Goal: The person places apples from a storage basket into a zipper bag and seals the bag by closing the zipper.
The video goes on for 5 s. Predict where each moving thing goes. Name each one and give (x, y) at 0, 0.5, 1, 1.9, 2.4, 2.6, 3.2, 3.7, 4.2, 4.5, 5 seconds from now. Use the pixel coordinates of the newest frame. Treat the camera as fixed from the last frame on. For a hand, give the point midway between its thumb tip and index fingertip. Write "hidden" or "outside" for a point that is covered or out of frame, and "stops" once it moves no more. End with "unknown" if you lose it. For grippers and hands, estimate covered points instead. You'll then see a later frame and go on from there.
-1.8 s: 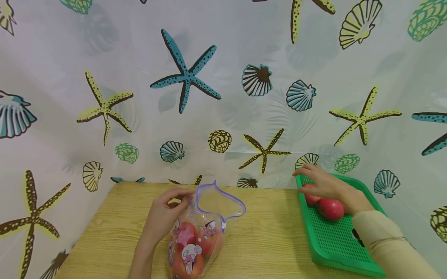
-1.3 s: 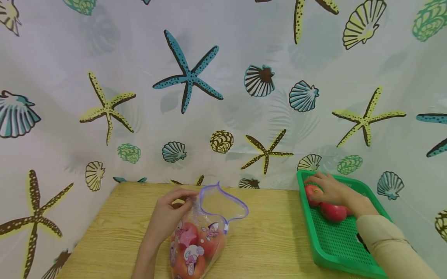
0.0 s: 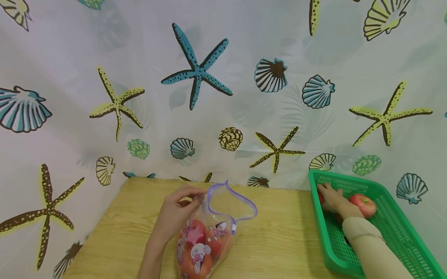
red apple: (323, 198) (323, 198) (323, 198) (330, 188) (317, 175) (310, 171) (290, 167) (266, 172) (243, 184) (234, 191) (229, 197)
right hand: (315, 195) (315, 196) (315, 196) (320, 187) (308, 174) (301, 171) (281, 169) (259, 175) (237, 188) (228, 195) (222, 198)

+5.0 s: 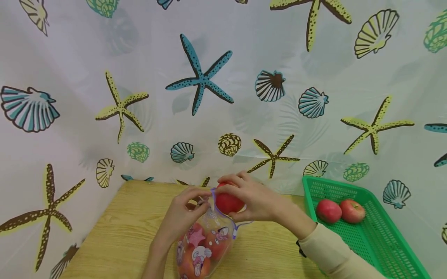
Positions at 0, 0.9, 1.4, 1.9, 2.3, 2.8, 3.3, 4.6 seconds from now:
clear zipper bag with purple seal: (207, 236) (205, 234) (206, 233) (206, 233) (222, 226) (228, 229) (229, 232) (232, 232)
red apple: (230, 199) (220, 214) (220, 214) (220, 214) (220, 207) (223, 211) (228, 226) (228, 226)
left hand: (213, 196) (204, 192) (205, 192) (205, 192) (203, 192) (206, 193) (206, 196) (209, 197)
right hand: (223, 201) (227, 198) (240, 197) (242, 203) (244, 188) (250, 189) (257, 195) (306, 181)

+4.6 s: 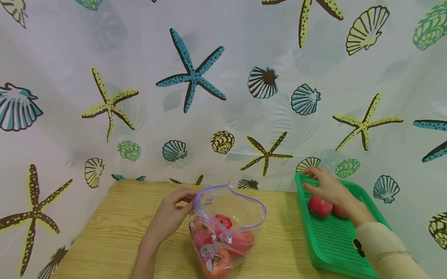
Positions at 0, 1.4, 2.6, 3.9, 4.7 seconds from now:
deep red apple: (320, 206) (319, 206) (316, 209) (314, 188) (286, 175)
right hand: (299, 178) (311, 204) (308, 209) (303, 187) (276, 178)

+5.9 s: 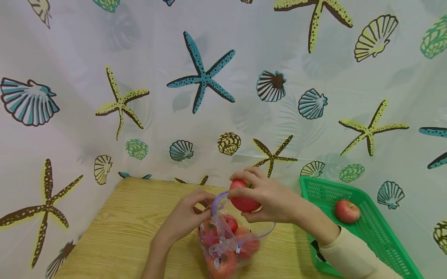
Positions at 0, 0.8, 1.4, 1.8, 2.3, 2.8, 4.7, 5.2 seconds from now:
deep red apple: (245, 195) (236, 218) stops
red and yellow apple: (347, 212) (347, 212) (347, 212) (347, 212) (347, 212) hidden (349, 217) (348, 222)
right hand: (237, 202) (232, 209) (251, 199) (265, 194) (284, 191) (302, 189) (335, 211) (334, 217)

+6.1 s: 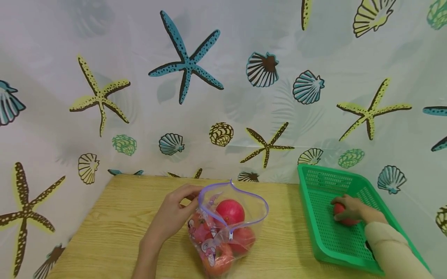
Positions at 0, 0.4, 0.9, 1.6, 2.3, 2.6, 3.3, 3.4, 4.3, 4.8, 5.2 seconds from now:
red and yellow apple: (345, 214) (344, 212) (342, 203) (328, 180) (311, 172) (301, 172) (267, 180) (261, 182) (228, 208) (231, 208) (241, 208)
right hand: (328, 206) (328, 204) (327, 198) (314, 178) (299, 171) (290, 171) (257, 181) (251, 183) (219, 207) (222, 209) (231, 204)

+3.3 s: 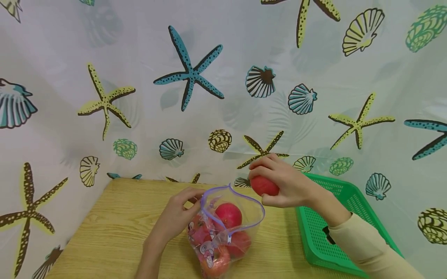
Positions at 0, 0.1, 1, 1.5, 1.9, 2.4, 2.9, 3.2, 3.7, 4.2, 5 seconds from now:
deep red apple: (228, 217) (228, 217) (228, 217) (228, 217) (228, 217) (228, 217) (228, 217) (228, 217) (228, 217) (224, 205) (232, 211)
red and yellow apple: (265, 183) (259, 184) (227, 209) (230, 210) (240, 211) (241, 209) (247, 209) (249, 209) (249, 209) (246, 211) hidden
right hand: (255, 184) (250, 186) (219, 209) (221, 211) (230, 206) (230, 206) (238, 203) (249, 192) (266, 207) (268, 197) (266, 195)

